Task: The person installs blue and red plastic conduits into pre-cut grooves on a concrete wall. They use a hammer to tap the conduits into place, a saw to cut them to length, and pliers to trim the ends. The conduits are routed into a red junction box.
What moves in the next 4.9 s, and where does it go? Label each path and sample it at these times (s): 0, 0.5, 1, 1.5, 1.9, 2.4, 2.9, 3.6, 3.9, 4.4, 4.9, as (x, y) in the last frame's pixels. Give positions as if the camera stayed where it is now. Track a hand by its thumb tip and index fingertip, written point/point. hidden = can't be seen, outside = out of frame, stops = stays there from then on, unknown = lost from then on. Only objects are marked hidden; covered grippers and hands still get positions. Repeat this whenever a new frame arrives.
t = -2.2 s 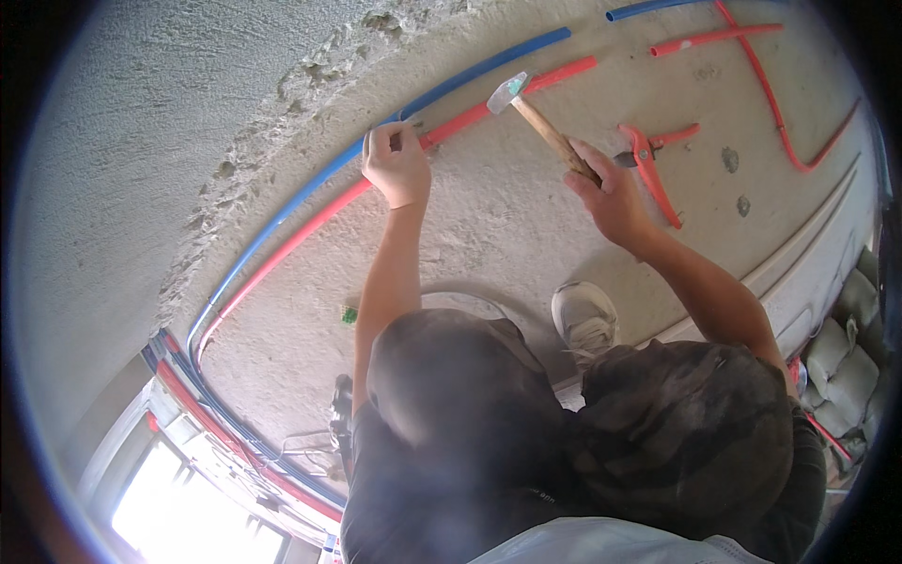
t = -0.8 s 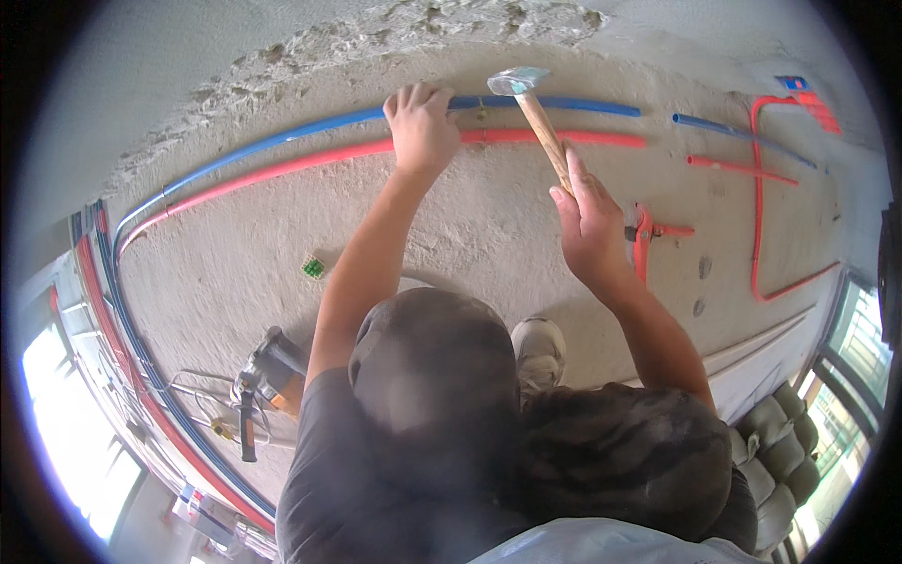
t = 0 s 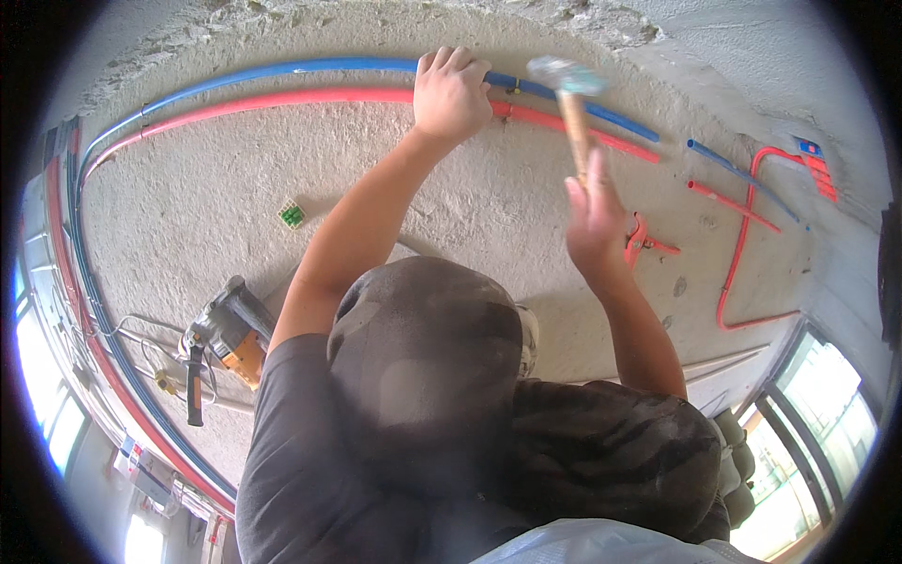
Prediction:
wooden-handled hammer: (576, 130) (556, 131) (533, 140) (519, 227) stops
short blue plastic conduit: (753, 182) (753, 182) (753, 182) (753, 182) (753, 182) (768, 209) (742, 244) (491, 460) (197, 382) (217, 454) (128, 409)
left hand: (483, 84)/(488, 68) (484, 84)/(490, 66) (479, 85)/(480, 63) (434, 60)/(435, 39) (351, 165)/(351, 155) (171, 306)/(169, 292) (486, 280)/(515, 219) (245, 381)/(233, 394) (203, 394)/(197, 399) (242, 374)/(239, 375) (149, 345)/(148, 344)
right hand: (572, 181)/(593, 139) (565, 182)/(582, 141) (546, 203)/(561, 160) (465, 330)/(469, 284) (519, 300)/(526, 269) (691, 149)/(689, 141) (609, 290)/(613, 265) (649, 237)/(660, 231) (651, 234)/(652, 221) (612, 190)/(598, 153) (217, 255)/(217, 222)

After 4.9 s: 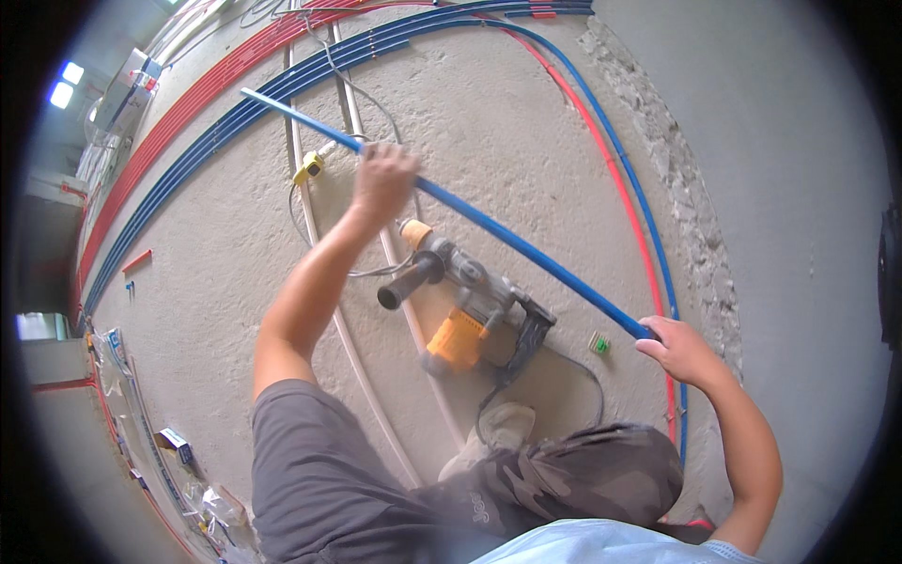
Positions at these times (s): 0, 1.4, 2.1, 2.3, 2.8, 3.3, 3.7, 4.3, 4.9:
short blue plastic conduit: (430, 188) (316, 217) (324, 183) (331, 171) (366, 167) (550, 150) (718, 445) (720, 547) (686, 460)
dark metal bending spring with pull wire: hidden (340, 10) outside outside (846, 278) outside (560, 548) outside outside
left hand: (408, 170)/(409, 167) (360, 190)/(349, 181) (347, 181)/(337, 168) (351, 173)/(339, 164) (336, 172)/(327, 165) (455, 129)/(442, 123) (698, 366)/(701, 351) (725, 549)/(734, 553) (673, 406)/(679, 397)
right hand: (643, 345)/(643, 327) (358, 21)/(363, 19) outside outside (873, 250)/(855, 257) outside outside (668, 541)/(671, 542) (678, 507)/(683, 507)

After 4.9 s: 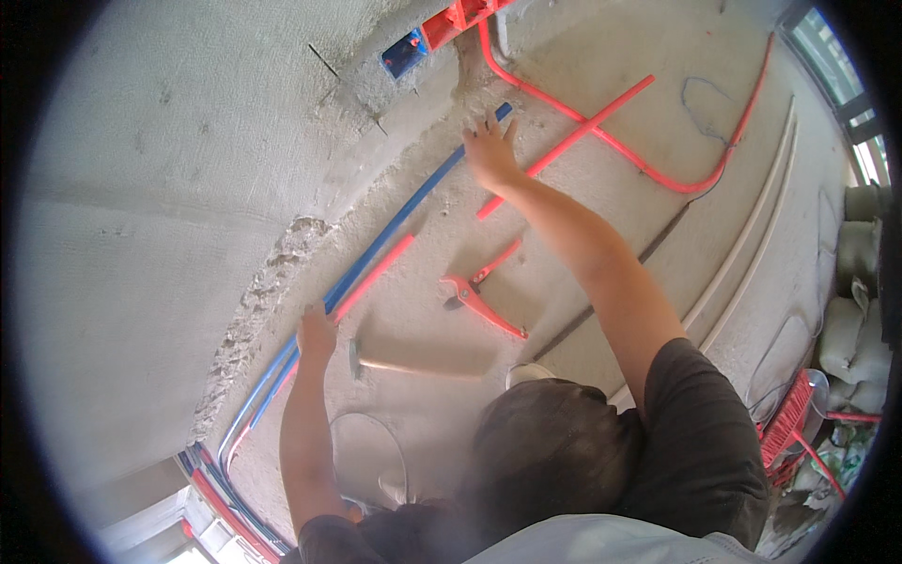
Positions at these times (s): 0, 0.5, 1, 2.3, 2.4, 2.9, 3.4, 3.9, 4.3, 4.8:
short blue plastic conduit: (359, 265) (363, 262) (365, 255) (369, 249) (371, 244) (370, 251) (368, 252) (367, 246) (367, 251) (361, 257)
dark metal bending spring with pull wire: (631, 268) (631, 268) (631, 268) (631, 268) (631, 268) (631, 268) (611, 288) stops
left hand: (331, 314)/(322, 311) (344, 294)/(336, 293) (367, 255)/(356, 248) (391, 239)/(381, 236) (389, 238)/(380, 236) (389, 236)/(379, 234) (388, 236)/(374, 236) (384, 240)/(373, 237) (381, 242)/(369, 242) (381, 248)/(367, 245)
right hand: (471, 145)/(470, 131) (442, 179)/(442, 156) (448, 168)/(446, 148) (453, 168)/(450, 150) (452, 168)/(449, 151) (499, 198)/(496, 173) (608, 288)/(617, 304) (603, 291)/(615, 313) stops

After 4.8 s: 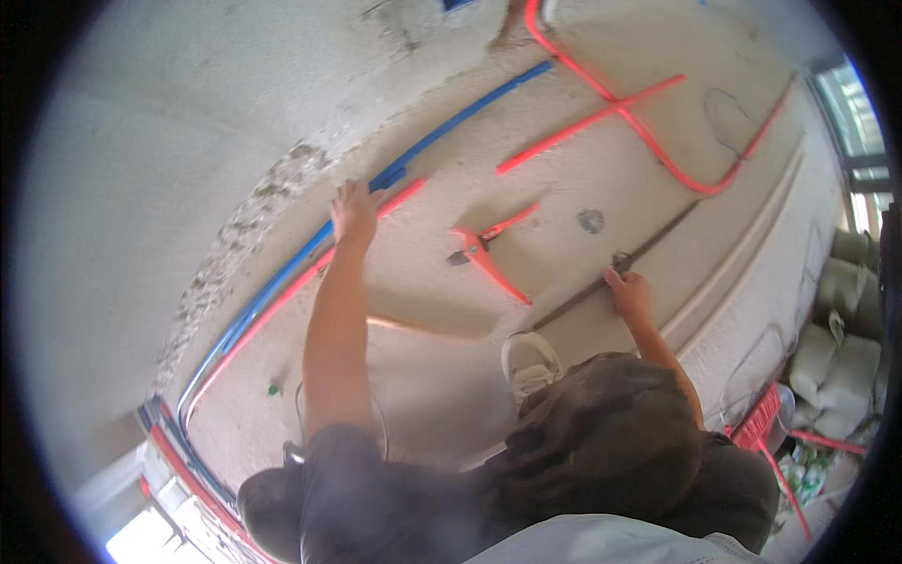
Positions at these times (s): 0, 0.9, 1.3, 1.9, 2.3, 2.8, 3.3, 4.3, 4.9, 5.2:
short blue plastic conduit: (357, 200) (369, 191) (367, 194) (373, 190) (352, 150) (452, 147) (304, 179) (343, 247) (295, 233) (280, 229)
dark metal bending spring with pull wire: (617, 271) (620, 271) (618, 271) (618, 270) (654, 276) (617, 223) (486, 390) (352, 446) (277, 557) (276, 528)
left hand: (379, 193)/(364, 189) (386, 187)/(376, 177) (391, 184)/(379, 173) (403, 177)/(388, 167) (367, 152)/(349, 154) (503, 226)/(449, 147) (381, 155)/(379, 146) (264, 314)/(248, 314) (268, 350)/(238, 345) (242, 358)/(217, 355)
right hand: (606, 270)/(617, 293) (605, 270)/(615, 295) (607, 269)/(617, 294) (610, 272)/(618, 292) (639, 261)/(631, 266) (565, 167)/(551, 162) (665, 163)/(668, 138) (595, 226)/(582, 208) (720, 144)/(709, 146) (711, 159)/(705, 155)

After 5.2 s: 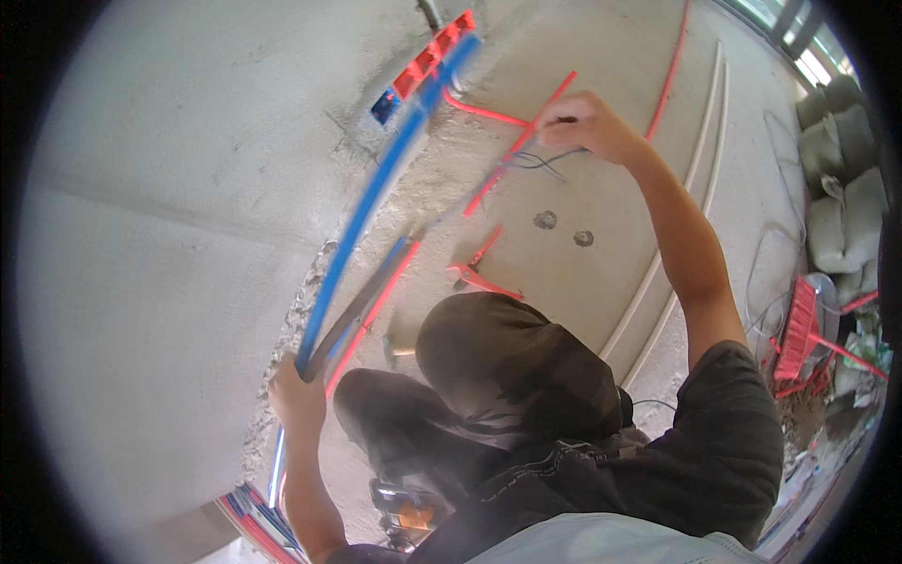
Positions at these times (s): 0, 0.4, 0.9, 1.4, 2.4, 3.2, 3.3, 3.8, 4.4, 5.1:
short blue plastic conduit: (330, 285) (361, 299) (315, 352) (343, 318) (334, 277) (345, 306) (353, 303) (388, 231) (392, 355) (394, 369)
dark metal bending spring with pull wire: (331, 338) (350, 344) (343, 335) (349, 333) (323, 326) (371, 294) (371, 297) (402, 242) (554, 136) (557, 113)
left hand: (320, 367)/(303, 370) (325, 378)/(315, 376) (318, 363)/(312, 355) (318, 368)/(315, 358) (301, 355)/(296, 347) (357, 308)/(348, 292) (373, 280)/(365, 265) (380, 261)/(368, 257) (344, 436)/(336, 443) (360, 450)/(355, 458)
right hand: (537, 139)/(538, 138) (534, 98)/(532, 103) (564, 85)/(560, 87) (551, 86)/(539, 86) (586, 112)/(539, 99) (508, 172)/(505, 158) (462, 212)/(451, 207) (416, 219)/(400, 225) (582, 80)/(570, 98) (589, 49)/(585, 67)

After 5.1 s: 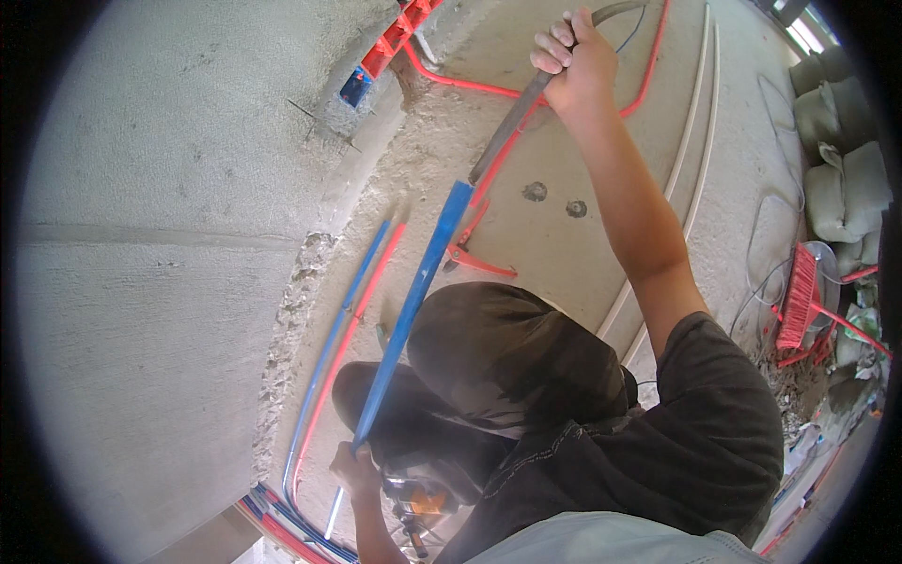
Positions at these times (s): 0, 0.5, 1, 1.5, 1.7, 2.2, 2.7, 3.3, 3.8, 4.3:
short blue plastic conduit: (390, 360) (391, 351) (391, 344) (395, 347) (392, 348) (395, 349) (394, 351) (374, 296) (444, 271) (444, 302)
dark metal bending spring with pull wire: (543, 79) (531, 78) (501, 126) (491, 164) (486, 163) (493, 160) (504, 151) hidden hidden hidden
left hand: (363, 446)/(359, 454) (361, 433)/(357, 448) (363, 426)/(353, 439) (368, 422)/(358, 433) (366, 420)/(358, 433) (370, 421)/(361, 434) (372, 424)/(361, 436) (388, 301)/(361, 319) (364, 237)/(434, 247) (375, 417)/(359, 436)
right hand: (574, 10)/(571, 29) (555, 10)/(541, 25) (540, 106)/(484, 119) (527, 122)/(498, 122) (519, 127)/(488, 130) (529, 120)/(495, 136) (501, 140)/(471, 161) (501, 189)/(488, 159) (556, 172)/(567, 148) (584, 238)/(615, 217)

